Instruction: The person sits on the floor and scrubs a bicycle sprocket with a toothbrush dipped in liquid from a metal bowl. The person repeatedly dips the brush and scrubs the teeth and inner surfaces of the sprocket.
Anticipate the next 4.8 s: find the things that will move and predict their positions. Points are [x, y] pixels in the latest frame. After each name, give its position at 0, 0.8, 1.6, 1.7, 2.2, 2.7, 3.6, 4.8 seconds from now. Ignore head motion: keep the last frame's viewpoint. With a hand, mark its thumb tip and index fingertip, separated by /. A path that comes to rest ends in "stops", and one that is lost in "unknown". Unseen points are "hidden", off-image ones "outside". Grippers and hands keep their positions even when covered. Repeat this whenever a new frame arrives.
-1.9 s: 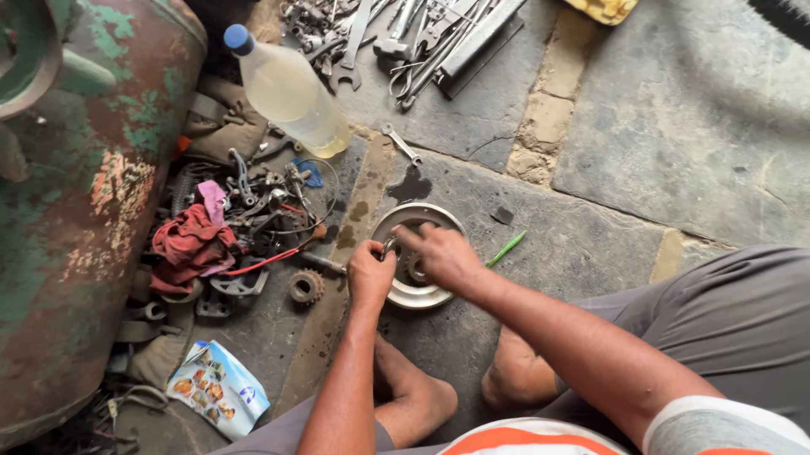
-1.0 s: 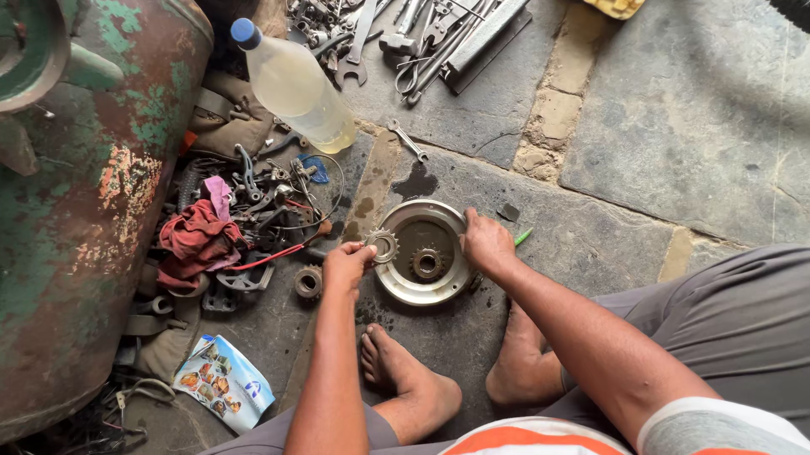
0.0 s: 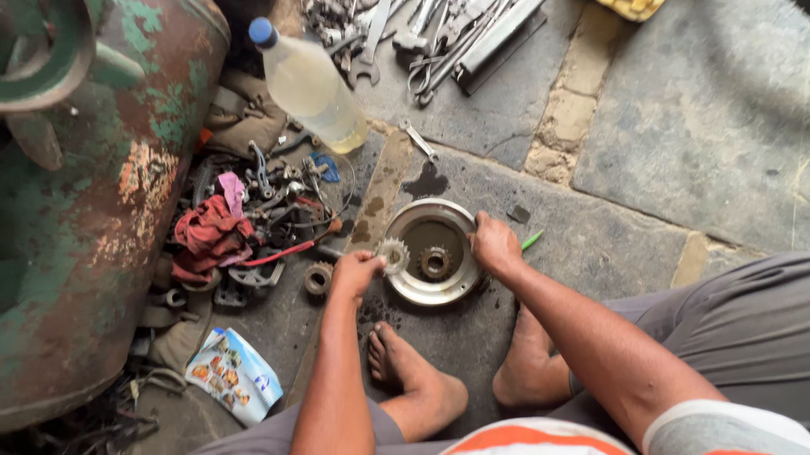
silver toothed sprocket: [392, 255] [390, 277] [396, 261] [387, 279] [390, 280] [386, 269] [385, 256] [383, 271]
left hand: [384, 260]/[381, 260] [382, 280]/[373, 281] [386, 272]/[385, 274] [381, 280]/[372, 281] [384, 280]/[377, 283] [381, 269]/[372, 265] [377, 261]/[364, 256] [379, 272]/[365, 267]

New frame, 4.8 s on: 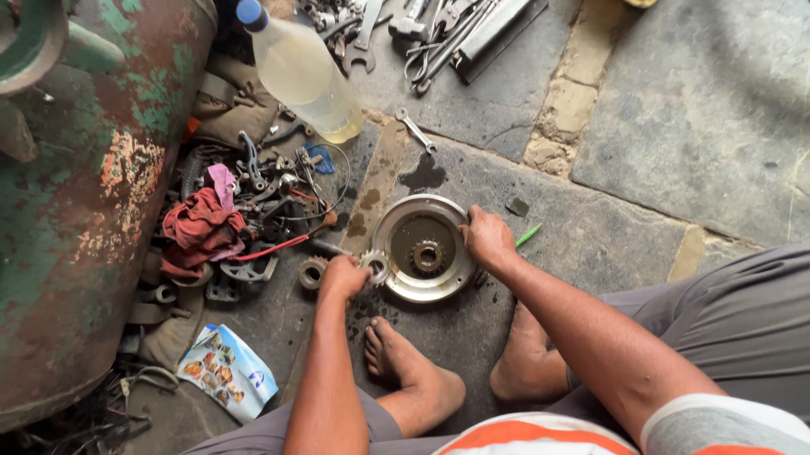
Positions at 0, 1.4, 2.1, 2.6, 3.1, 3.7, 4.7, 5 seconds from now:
silver toothed sprocket: [375, 267] [393, 248] [403, 243] [400, 246] stops
green toothbrush: [526, 236] [409, 247] [429, 239] [419, 249] [426, 241] [420, 243] [419, 247] [433, 240]
left hand: [371, 268]/[357, 263] [399, 249]/[390, 246] [405, 250]/[396, 245] [408, 251]/[401, 246] [412, 252]/[402, 244] [401, 251]/[391, 245] [398, 251]/[389, 251] [402, 247]/[396, 249]
right hand: [461, 226]/[474, 219] [436, 251]/[428, 234] [444, 250]/[442, 246] [450, 247]/[445, 241] [460, 254]/[450, 244] [441, 248]/[435, 240] [431, 251]/[434, 248] [440, 242]/[438, 228]

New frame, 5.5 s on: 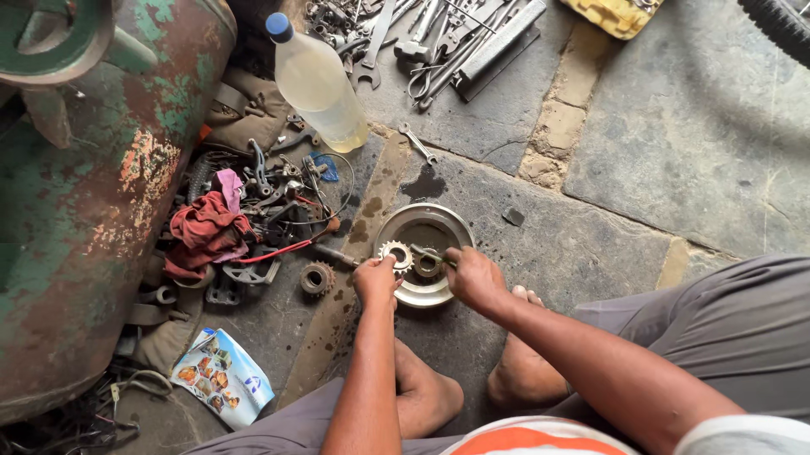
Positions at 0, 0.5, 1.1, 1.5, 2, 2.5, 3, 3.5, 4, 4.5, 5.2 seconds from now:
silver toothed sprocket: [396, 257] [393, 255] [404, 256] [407, 266] [398, 255] [406, 259] [411, 257] [413, 262] [402, 251] stops
green toothbrush: [438, 258] [429, 260] [435, 242] [450, 250] [426, 260] [448, 241] [442, 229] [441, 235] [449, 235] [407, 241] [418, 241]
left hand: [391, 252]/[392, 258] [393, 255]/[392, 261] [403, 262]/[399, 261] [405, 263]/[403, 264] [397, 261]/[396, 263] [395, 273]/[404, 264] [399, 270]/[408, 258] [402, 270]/[410, 257] [400, 265]/[395, 249] stops
right hand: [442, 268]/[444, 258] [450, 276]/[446, 264] [438, 258]/[441, 254] [461, 256]/[455, 242] [451, 277]/[448, 267] [462, 246]/[461, 244] [446, 249]/[446, 244] [456, 250]/[444, 236] [456, 248]/[448, 238] [441, 257]/[438, 248] [444, 254]/[445, 245]

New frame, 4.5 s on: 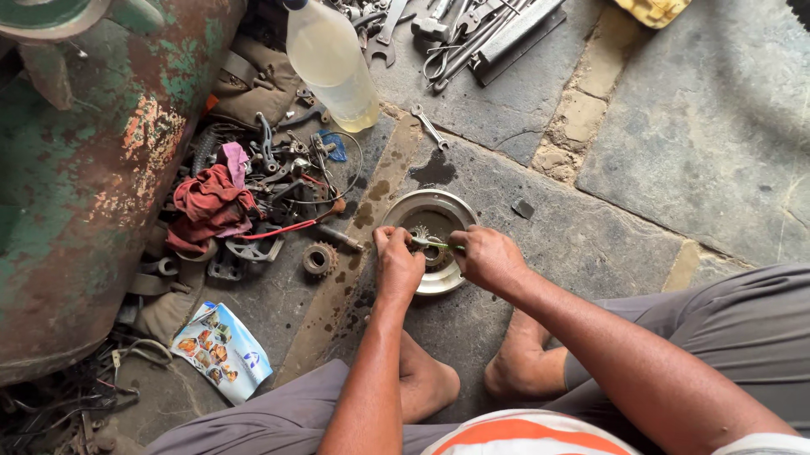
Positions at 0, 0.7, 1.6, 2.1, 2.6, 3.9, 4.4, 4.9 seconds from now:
silver toothed sprocket: [416, 241] [411, 242] [415, 250] [405, 243] [409, 244] [406, 244] [409, 250] [396, 246]
green toothbrush: [443, 245] [454, 243] [456, 237] stops
left hand: [418, 255]/[409, 242] [418, 258]/[409, 245] [418, 262]/[414, 245] [411, 247]/[399, 242] stops
right hand: [456, 250]/[453, 241] [459, 247]/[460, 238] [468, 241]/[461, 232] [441, 248]/[424, 231] [440, 254]/[431, 222] [439, 247]/[423, 221] [429, 256]/[408, 239] [430, 259]/[410, 241]

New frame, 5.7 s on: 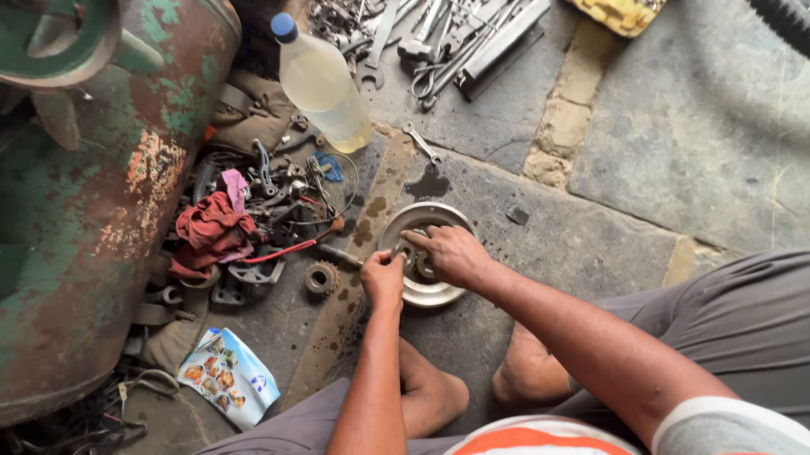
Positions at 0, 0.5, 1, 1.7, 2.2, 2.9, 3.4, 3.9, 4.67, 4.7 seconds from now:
silver toothed sprocket: [401, 252] [400, 255] [403, 253] [394, 257] [383, 255] [380, 272] [387, 268] [386, 264] [384, 266] [383, 272]
left hand: [402, 253]/[394, 254] [399, 250]/[396, 256] [401, 256]/[394, 256] [392, 258]/[383, 257] [377, 261]/[375, 264] [376, 273]/[367, 276] [381, 275]/[377, 278] [381, 271]/[380, 276] [378, 278]/[372, 284] [376, 280]/[368, 285]
right hand: [430, 255]/[405, 233] [425, 253]/[401, 238] [436, 245]/[416, 227] [473, 229]/[472, 211] [469, 238]/[472, 231] stops

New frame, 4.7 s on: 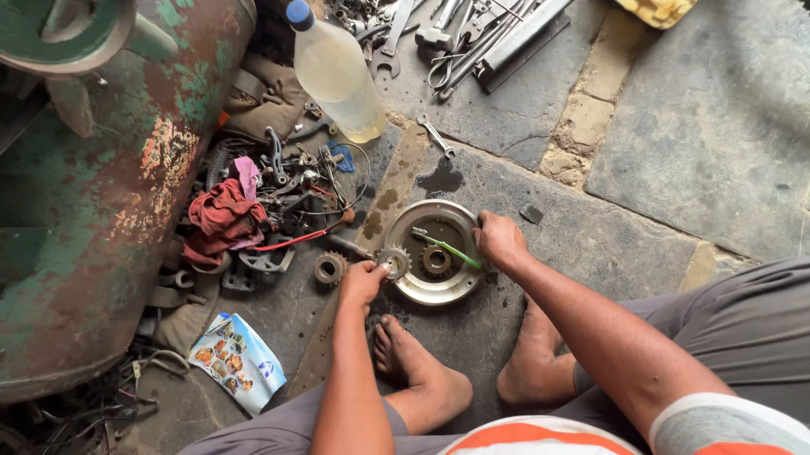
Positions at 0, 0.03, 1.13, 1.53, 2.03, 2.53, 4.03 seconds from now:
silver toothed sprocket: [392, 263] [391, 269] [388, 273] [381, 243] [385, 272] [388, 269] [406, 248]
left hand: [386, 275]/[381, 280] [384, 277]/[377, 281] [382, 273]/[374, 282] [373, 250]/[376, 250] [380, 272]/[376, 279] [382, 269]/[378, 276] [411, 254]/[403, 253]
right hand: [474, 235]/[482, 231] [475, 234]/[482, 230] [471, 233]/[479, 227] [472, 234]/[479, 231] [470, 234]/[477, 233] [468, 235]/[475, 233] [440, 259]/[423, 236]

